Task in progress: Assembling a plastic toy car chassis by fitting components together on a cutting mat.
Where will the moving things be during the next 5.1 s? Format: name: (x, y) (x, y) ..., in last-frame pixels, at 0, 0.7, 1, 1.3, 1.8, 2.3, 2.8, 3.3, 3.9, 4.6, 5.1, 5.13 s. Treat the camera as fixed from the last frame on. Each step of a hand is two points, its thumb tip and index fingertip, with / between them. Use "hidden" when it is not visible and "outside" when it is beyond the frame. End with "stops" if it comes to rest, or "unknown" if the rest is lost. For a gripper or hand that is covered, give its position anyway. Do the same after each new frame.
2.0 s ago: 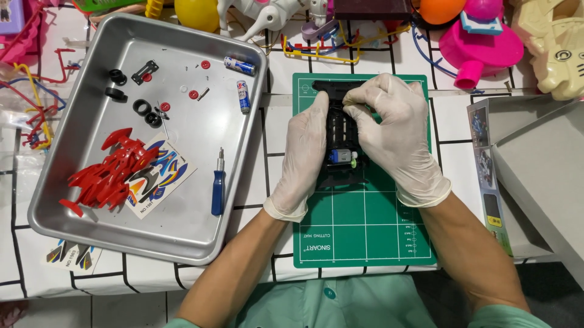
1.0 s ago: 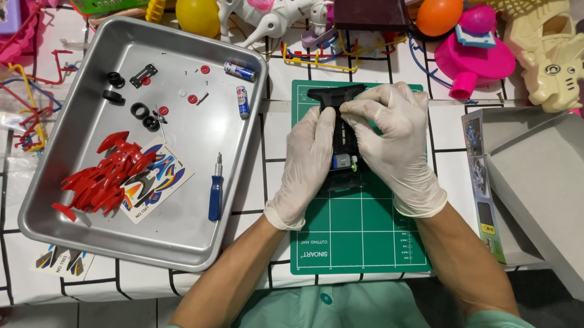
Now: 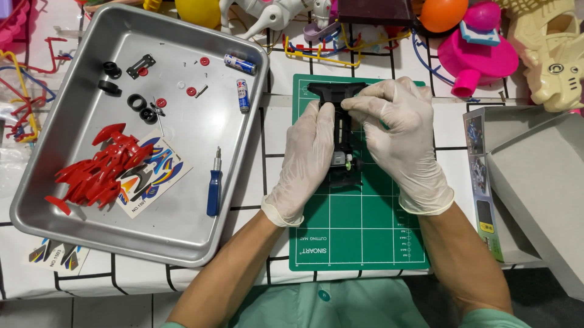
small black plastic cover: (341, 108) (343, 108) (341, 107) (344, 107) (341, 108) (348, 109) (379, 110) (376, 111) (374, 115) (373, 116) (350, 108) (348, 109)
left hand: (327, 102)/(337, 121) (332, 105)/(342, 123) (329, 105)/(339, 114) (331, 103)/(329, 104) (328, 102)/(319, 97) (337, 102)/(340, 102) (336, 99)/(345, 117) (345, 105)/(353, 104) (336, 109)/(353, 112) (328, 95)/(351, 111) (323, 90)/(358, 113) (323, 91)/(356, 113)
right hand: (350, 103)/(345, 109) (349, 105)/(347, 107) (345, 105)/(344, 103) (349, 107)/(345, 103) (355, 107)/(346, 109) (354, 110)/(353, 107) (391, 114)/(398, 93) (392, 121)/(383, 109) (381, 125)/(377, 112) (389, 123)/(381, 112) (364, 117)/(361, 110) (363, 118)/(359, 111)

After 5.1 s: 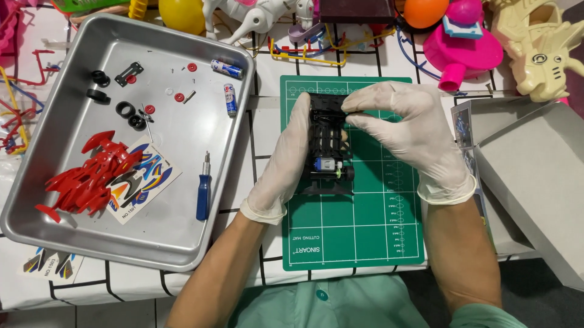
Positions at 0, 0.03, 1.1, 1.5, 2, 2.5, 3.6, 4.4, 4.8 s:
left hand: (305, 92)/(343, 113) (305, 93)/(341, 113) (314, 100)/(329, 101) (323, 111)/(336, 114) (323, 110)/(339, 116) (320, 111)/(338, 119) (325, 108)/(342, 122) (312, 112)/(329, 126) (318, 105)/(334, 130)
right hand: (349, 117)/(345, 110) (348, 117)/(343, 111) (335, 118)/(331, 118) (335, 118)/(332, 120) (341, 116)/(336, 120) (339, 111)/(337, 118) (336, 118)/(335, 122) (334, 118)/(329, 119) (333, 117)/(329, 116)

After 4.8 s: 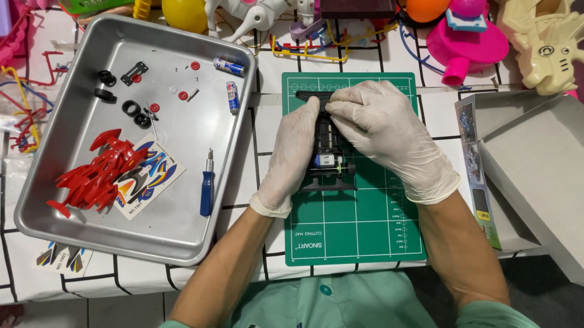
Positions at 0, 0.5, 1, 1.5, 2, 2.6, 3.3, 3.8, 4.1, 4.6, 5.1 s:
black toy car chassis: (328, 140) (329, 142) (327, 143) (332, 136) (332, 137) (330, 137) (327, 136) (332, 132) (335, 130) stops
small black plastic cover: (325, 107) (321, 107) (318, 109) (335, 105) (332, 103) (330, 103) (332, 97) (333, 96) stops
left hand: (316, 101)/(333, 126) (313, 97)/(333, 109) (313, 103)/(337, 123) (326, 104)/(345, 120) (322, 100)/(334, 112) (321, 100)/(337, 111) (325, 93)/(342, 107) (310, 90)/(332, 115) (329, 94)/(345, 110) (329, 96)/(342, 107) (337, 102)/(341, 97)
right hand: (332, 112)/(328, 111) (328, 112)/(322, 109) (326, 113)/(315, 114) (354, 108)/(351, 97) (336, 102)/(339, 93) (334, 103)/(336, 95) (346, 101)/(340, 94) (342, 105)/(345, 92) (343, 101)/(346, 90) (344, 99)/(348, 87) (350, 92)/(354, 78)

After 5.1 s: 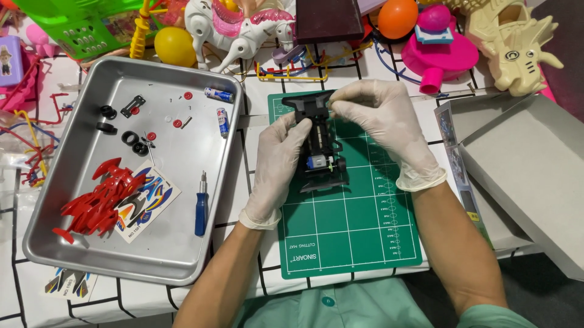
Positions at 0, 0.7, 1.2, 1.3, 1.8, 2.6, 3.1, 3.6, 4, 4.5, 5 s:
black toy car chassis: (318, 141) (304, 152) (295, 163) (295, 165) (309, 171) (315, 101) (319, 102) (314, 109) (318, 152) stops
small black plastic cover: (314, 110) (308, 118) (308, 122) (309, 123) (318, 108) (328, 90) (328, 92) (323, 101) hidden hidden hidden
black wheel hub: (141, 149) (141, 149) (141, 149) (141, 149) (141, 149) (135, 132) hidden hidden hidden (320, 119) (340, 115)
thin metal axle: (151, 155) (151, 155) hidden hidden hidden hidden hidden hidden hidden hidden (321, 121)
left hand: (314, 119)/(320, 113) (285, 119)/(279, 138) (302, 133)/(310, 131) (301, 135)/(309, 129) (290, 126)/(304, 125) (260, 155)/(264, 152) (263, 164)/(263, 160) (313, 119)/(304, 116) (304, 128)/(300, 128) (322, 129)/(312, 104) (321, 134)/(328, 120)
right hand: (327, 108)/(329, 95) (382, 69)/(377, 58) (360, 71)/(355, 51) (348, 72)/(341, 52) (188, 167)/(175, 162) (139, 139)/(122, 132) (146, 140)/(135, 148) (133, 153)/(127, 152) (205, 95)/(195, 84) (333, 108)/(327, 105) (342, 127)/(334, 107)

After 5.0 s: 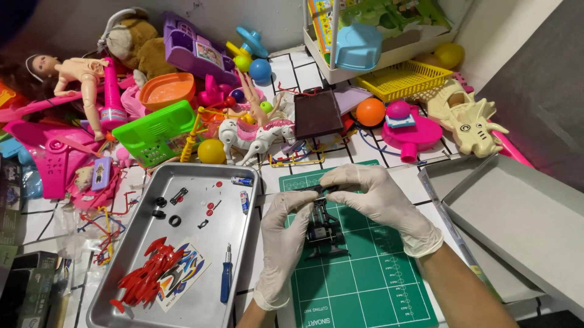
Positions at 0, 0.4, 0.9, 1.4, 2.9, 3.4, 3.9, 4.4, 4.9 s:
black wheel hub: (327, 190) (333, 194) (331, 200) (329, 200) (325, 201) (317, 207) stops
thin metal axle: (318, 195) (321, 200) (317, 204) (316, 204) (309, 205) (311, 210) stops
left hand: (312, 205)/(315, 194) (314, 207)/(315, 198) (309, 208)/(305, 199) (306, 209)/(305, 201) (294, 206)/(302, 207) (299, 212)/(302, 212) (295, 212)/(302, 212) (296, 212)/(305, 213) (295, 216)/(302, 218)
right hand: (328, 198)/(320, 184) (334, 205)/(328, 189) (333, 211)/(328, 193) (330, 212)/(325, 196) (324, 212)/(321, 195) (316, 218)/(316, 204) (313, 220)/(311, 202) stops

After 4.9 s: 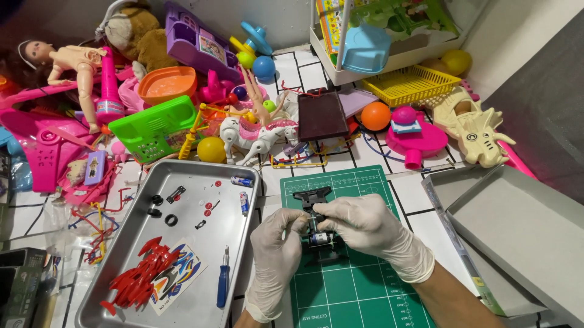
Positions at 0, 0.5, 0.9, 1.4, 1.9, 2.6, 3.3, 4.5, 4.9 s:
black wheel hub: (318, 217) (318, 211) (322, 207) (327, 207) (324, 213) (321, 217) (318, 210) (262, 182) (268, 183)
black rubber tire: (171, 220) (171, 220) (171, 220) (171, 220) (171, 220) (171, 220) (171, 220) (156, 229) (174, 224)
left hand: (297, 221)/(305, 223) (303, 216)/(308, 218) (308, 212)/(315, 204) (314, 218)/(323, 214) (306, 220)/(314, 227) (308, 218)/(312, 213) (308, 212)/(313, 209) (273, 211)/(278, 193) (277, 201)/(280, 191)
right hand: (319, 229)/(317, 206) (318, 217)/(314, 203) (327, 211)/(318, 200) (329, 212)/(320, 198) (324, 220)/(316, 204) (321, 225)/(315, 212) (318, 217)/(310, 204) (173, 244)/(168, 243) (177, 231)/(170, 228)

